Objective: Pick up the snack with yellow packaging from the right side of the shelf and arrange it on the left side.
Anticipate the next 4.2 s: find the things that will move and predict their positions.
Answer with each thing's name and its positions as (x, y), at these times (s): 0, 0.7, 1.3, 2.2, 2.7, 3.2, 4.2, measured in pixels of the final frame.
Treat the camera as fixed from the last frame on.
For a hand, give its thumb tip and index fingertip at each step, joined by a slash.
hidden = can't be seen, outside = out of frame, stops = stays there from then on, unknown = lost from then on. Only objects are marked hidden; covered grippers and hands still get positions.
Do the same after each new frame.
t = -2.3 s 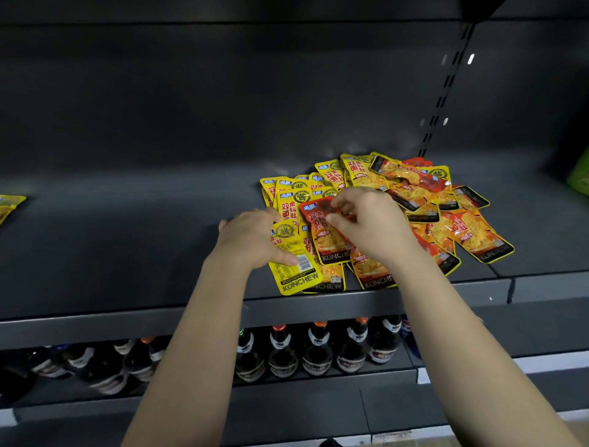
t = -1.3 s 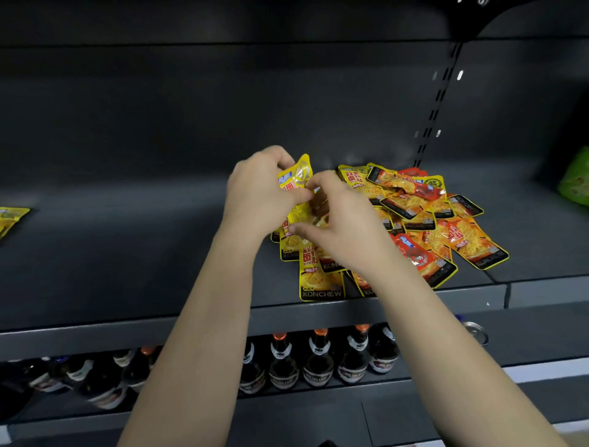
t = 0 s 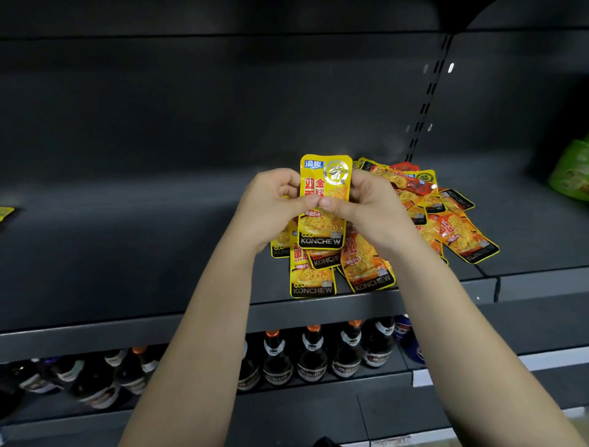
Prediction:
yellow snack packet: (325, 201) (347, 195) (352, 201) (292, 217) (168, 258) (82, 265) (9, 214)
yellow snack packet: (282, 240) (284, 222) (289, 211) (196, 226) (42, 284) outside outside
left hand: (319, 200)/(315, 195) (303, 230)/(264, 205) (300, 206)/(284, 210) (191, 229)/(178, 222) (16, 291)/(5, 279) outside outside
right hand: (320, 201)/(319, 186) (343, 193)/(340, 181) (348, 198)/(346, 186) (285, 221)/(285, 209) (169, 264)/(172, 261) (83, 269)/(80, 257) (13, 218)/(11, 214)

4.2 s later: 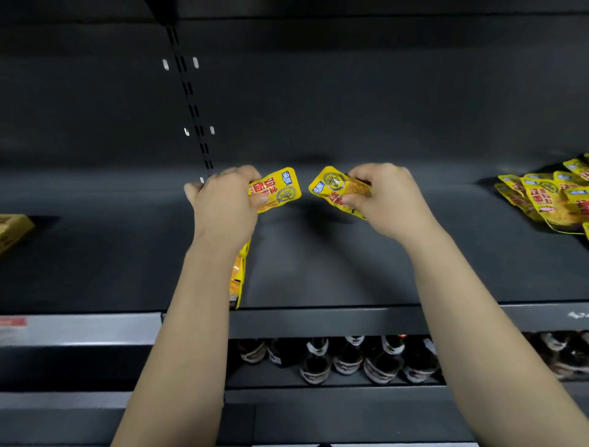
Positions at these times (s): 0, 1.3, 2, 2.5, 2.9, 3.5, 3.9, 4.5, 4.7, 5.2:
yellow snack packet: (341, 192) (281, 204) (280, 208) (279, 192) stops
yellow snack packet: (272, 191) (245, 174) (248, 181) (257, 183) (276, 219) (275, 227) (274, 228) (284, 226) stops
left hand: (261, 190)/(258, 179) (238, 172)/(234, 164) (243, 180)/(238, 172) (254, 174)/(256, 179) (248, 192)/(242, 187) (249, 198)/(245, 192) (251, 198)/(247, 194) (319, 200)/(320, 183) (392, 221)/(393, 201) (587, 255)/(580, 234)
right hand: (345, 196)/(345, 192) (271, 197)/(285, 194) (277, 195)/(289, 182) (264, 176)/(262, 173) (279, 210)/(284, 206) (272, 227)/(284, 216) (272, 229)/(288, 211) (336, 228)/(344, 218) (402, 239)/(408, 230) outside

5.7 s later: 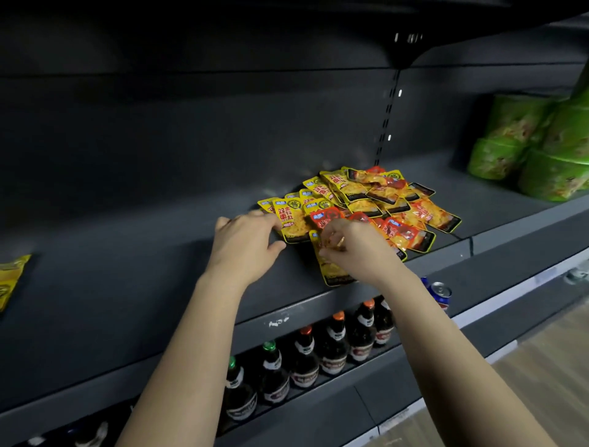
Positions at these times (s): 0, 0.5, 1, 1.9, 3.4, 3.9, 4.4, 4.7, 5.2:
yellow snack packet: (292, 221) (292, 221) (295, 222) (315, 185) (341, 182) (309, 195) (231, 219) (157, 243) (64, 289)
yellow snack packet: (269, 207) (269, 207) (269, 207) (269, 207) (276, 203) (248, 212) (162, 235) (73, 250) outside
left hand: (285, 238)/(281, 223) (292, 214)/(285, 203) (305, 213)/(276, 203) (314, 185)/(313, 181) (286, 197)/(276, 192) (254, 213)/(249, 210) (164, 240)/(161, 236) (77, 255)/(73, 249) outside
right hand: (319, 251)/(322, 238) (323, 221)/(325, 211) (339, 210)/(337, 202) (325, 188)/(323, 180) (339, 181)/(335, 181) (304, 196)/(310, 197) (225, 221)/(238, 222) (152, 246)/(164, 246) (43, 293)/(66, 284)

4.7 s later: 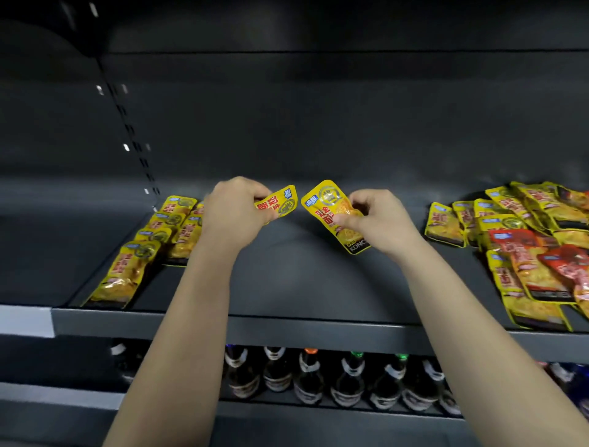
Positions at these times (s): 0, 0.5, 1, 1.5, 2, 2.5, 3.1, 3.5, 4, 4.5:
yellow snack packet: (338, 217) (261, 235) (182, 253) (185, 254) (179, 236) stops
yellow snack packet: (274, 205) (206, 201) (172, 200) (170, 203) (148, 207) (161, 235) (173, 269) (178, 274) stops
left hand: (277, 210)/(274, 204) (206, 206)/(208, 198) (173, 204)/(173, 195) (171, 206)/(169, 200) (155, 210)/(153, 202) (160, 219)/(163, 211) (127, 225)/(124, 218) (128, 228)/(125, 220) (138, 227)/(136, 217) (158, 222)/(156, 213)
right hand: (332, 219)/(342, 221) (249, 234)/(260, 231) (187, 244)/(192, 240) (182, 251)/(194, 237) (166, 233)/(187, 205) (162, 235)/(172, 213) (162, 263)/(175, 237) (163, 274)/(181, 240) (164, 276)/(186, 237) (165, 269)/(188, 236)

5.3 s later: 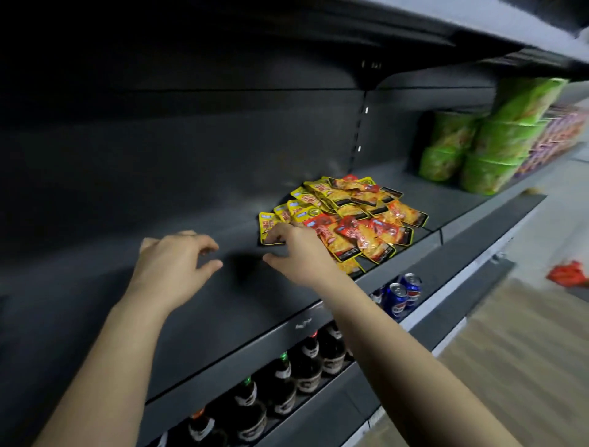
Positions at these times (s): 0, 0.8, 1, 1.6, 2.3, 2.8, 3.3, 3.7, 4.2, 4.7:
yellow snack packet: (271, 228) (277, 230) (271, 229) (325, 207) (341, 203) (339, 200) (328, 202) (328, 202) (280, 216) (147, 262)
yellow snack packet: (349, 266) (349, 266) (349, 266) (349, 266) (349, 266) (338, 252) (323, 260) (312, 265) (228, 254) (7, 304)
left hand: (222, 256)/(219, 244) (287, 231)/(266, 215) (280, 234)/(254, 213) (328, 213)/(322, 198) (354, 256)/(309, 232) (346, 250)/(300, 218) (328, 251)/(306, 241) (313, 257)/(301, 252) (227, 244)/(208, 242) (28, 292)/(5, 292)
right hand: (263, 258)/(267, 243) (335, 223)/(333, 213) (333, 220)/(332, 211) (325, 201)/(319, 200) (334, 199)/(339, 203) (332, 195)/(332, 196) (321, 196)/(321, 196) (322, 198)/(322, 198) (273, 218)/(276, 212) (142, 262)/(142, 256)

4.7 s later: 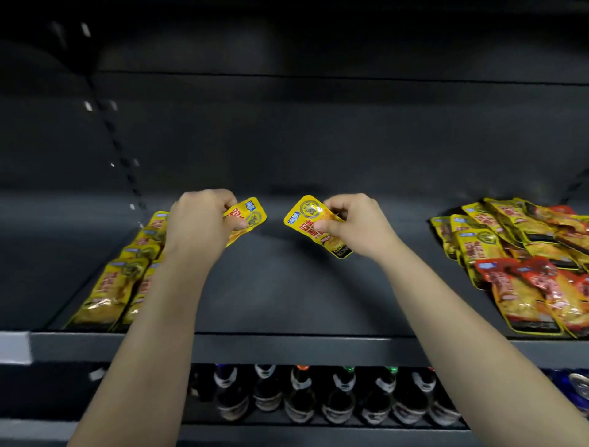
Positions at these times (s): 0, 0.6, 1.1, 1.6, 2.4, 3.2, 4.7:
yellow snack packet: (318, 227) (236, 226) (232, 228) (235, 232) (202, 232) stops
yellow snack packet: (240, 221) (174, 214) (180, 204) (193, 208) (176, 194) (228, 242) (228, 251)
left hand: (247, 218)/(236, 213) (175, 208)/(164, 202) (179, 198)/(171, 192) (193, 202)/(185, 196) (171, 184)/(163, 183) (194, 218)/(190, 211) (207, 223)/(206, 214)
right hand: (314, 225)/(316, 220) (224, 217)/(231, 214) (231, 222)/(239, 220) (232, 223)/(244, 225) (184, 208)/(186, 193) (218, 229)/(228, 222) (229, 224)/(236, 220)

